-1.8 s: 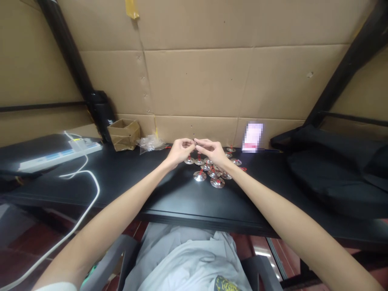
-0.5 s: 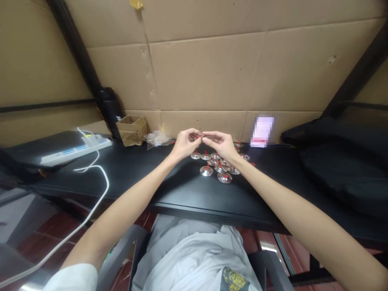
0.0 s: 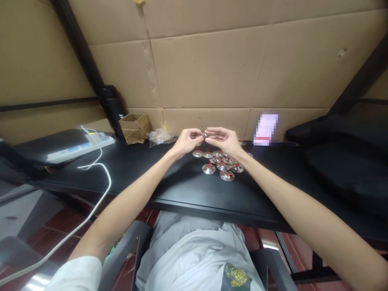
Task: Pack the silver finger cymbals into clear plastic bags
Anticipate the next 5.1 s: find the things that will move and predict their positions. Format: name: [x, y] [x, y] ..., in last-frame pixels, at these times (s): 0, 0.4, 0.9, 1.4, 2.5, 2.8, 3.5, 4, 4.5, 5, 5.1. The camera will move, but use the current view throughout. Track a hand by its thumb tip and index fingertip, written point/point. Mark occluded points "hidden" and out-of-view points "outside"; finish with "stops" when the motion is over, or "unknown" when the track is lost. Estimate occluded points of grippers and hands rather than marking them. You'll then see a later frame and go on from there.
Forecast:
silver finger cymbal: [204, 134] [204, 135] [205, 137] [208, 139] [196, 144] [198, 145] [205, 142] [212, 143] [209, 140] stops
left hand: [208, 137]/[206, 139] [209, 136]/[206, 141] [210, 140]/[208, 141] [213, 144]/[212, 142] [178, 150]/[185, 146] [172, 150]/[179, 144] [185, 147]/[189, 141] [200, 141]/[199, 139] [206, 141]/[208, 142] stops
right hand: [207, 142]/[207, 131] [206, 142]/[206, 131] [208, 136]/[206, 136] [207, 138]/[208, 141] [207, 141]/[202, 141] [198, 147]/[196, 145] [203, 143]/[200, 145] [208, 137]/[211, 135] [210, 132]/[207, 137] stops

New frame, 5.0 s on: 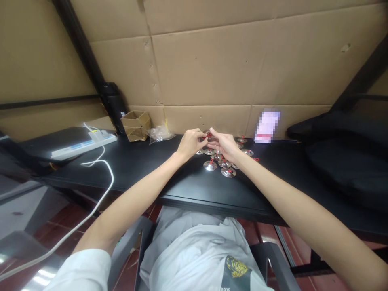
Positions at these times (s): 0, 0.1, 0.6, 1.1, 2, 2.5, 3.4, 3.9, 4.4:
silver finger cymbal: [209, 136] [209, 135] [205, 135] [203, 132] [207, 136] [211, 137] [207, 152] [211, 148] [211, 148]
left hand: [207, 138]/[208, 139] [207, 138]/[208, 139] [204, 139]/[205, 140] [207, 134]/[204, 136] [214, 141]/[206, 134] [213, 142]/[210, 138] [200, 143]/[199, 138] [205, 154]/[199, 143] [200, 145]/[198, 144]
right hand: [210, 128]/[206, 134] [210, 128]/[207, 134] [205, 131]/[204, 136] [204, 134]/[205, 129] [209, 133]/[209, 135] [210, 132]/[211, 134] [208, 150]/[204, 148] [213, 148]/[214, 143] [210, 148]/[206, 139]

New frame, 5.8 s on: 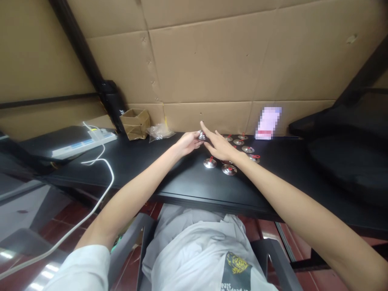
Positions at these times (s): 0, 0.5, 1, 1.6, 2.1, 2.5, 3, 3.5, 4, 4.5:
silver finger cymbal: [201, 136] [204, 134] [210, 135] [216, 130] [215, 132] [201, 132] [205, 135] stops
small clear plastic bag: hidden hidden [164, 132] [179, 132] [180, 145] [190, 143] [196, 146] [202, 146] [198, 146] [196, 146]
left hand: [201, 134]/[205, 132] [202, 133]/[208, 133] [173, 130]/[173, 125] [183, 131]/[185, 123] [189, 142]/[187, 129] [195, 143]/[193, 132] [197, 139]/[198, 132] [183, 138]/[181, 133] [195, 141]/[195, 126] [193, 144]/[196, 130]
right hand: [206, 143]/[199, 124] [208, 135]/[210, 140] [212, 134]/[212, 140] [218, 129]/[217, 135] [219, 132]/[217, 135] [206, 132]/[207, 137] [209, 134]/[209, 138] stops

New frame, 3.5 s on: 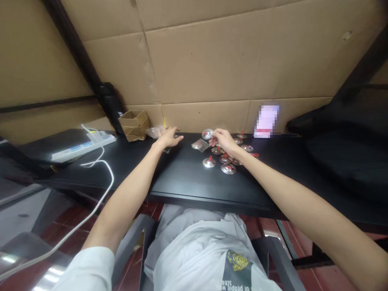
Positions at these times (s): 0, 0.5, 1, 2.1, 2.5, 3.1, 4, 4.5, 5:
silver finger cymbal: [207, 134] [205, 132] [206, 133] [201, 136] [202, 140] [207, 145] [204, 147] [201, 149] [199, 150]
small clear plastic bag: [201, 145] [197, 146] [195, 146] [197, 149] [193, 153] [194, 155] [192, 151] stops
left hand: [182, 138]/[180, 133] [194, 141]/[194, 126] [192, 144]/[195, 130] [198, 142]/[195, 139] [195, 149]/[195, 140] [196, 154]/[201, 145] [195, 156]/[197, 143] [195, 156]/[198, 146] [198, 152]/[200, 141]
right hand: [212, 134]/[212, 137] [208, 131]/[210, 136] [210, 133]/[210, 137] [204, 134]/[208, 139] [207, 138]/[208, 143] [213, 142]/[212, 147] [211, 146]/[209, 151] [209, 148]/[210, 153] [205, 147]/[207, 153]

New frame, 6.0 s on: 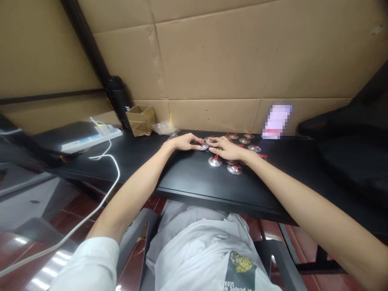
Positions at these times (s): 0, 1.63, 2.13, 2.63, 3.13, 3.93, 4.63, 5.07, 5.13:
right hand: [210, 150]/[205, 144] [209, 151]/[204, 152] [209, 152]/[201, 151] [209, 149]/[201, 148] [212, 147]/[203, 147] [212, 150]/[207, 145] [212, 150]/[209, 144] [211, 152]/[208, 147] [210, 152]/[208, 147]

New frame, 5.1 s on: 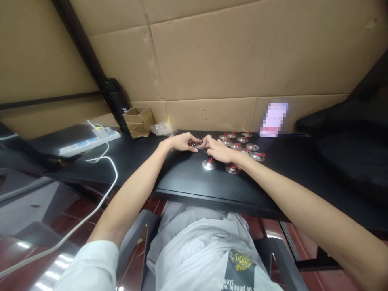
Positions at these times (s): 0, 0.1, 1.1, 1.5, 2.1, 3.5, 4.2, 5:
silver finger cymbal: [196, 145] [197, 146] [194, 146] [195, 149] [196, 149] [206, 137] [205, 137] [190, 133]
small clear plastic bag: [199, 147] [200, 147] [198, 145] [198, 147] [198, 145] [206, 138] [204, 137] [190, 133]
left hand: [197, 154]/[204, 144] [198, 154]/[204, 145] [199, 144]/[201, 133] [200, 147]/[199, 140] [200, 143]/[197, 142] [200, 129]/[205, 132] [202, 140]/[204, 131] [193, 136]/[189, 125]
right hand: [209, 151]/[206, 147] [208, 151]/[206, 147] [208, 147]/[204, 138] [211, 144]/[208, 143] [206, 143]/[206, 138] [217, 133]/[212, 131] [206, 142]/[208, 135] [227, 130]/[224, 127]

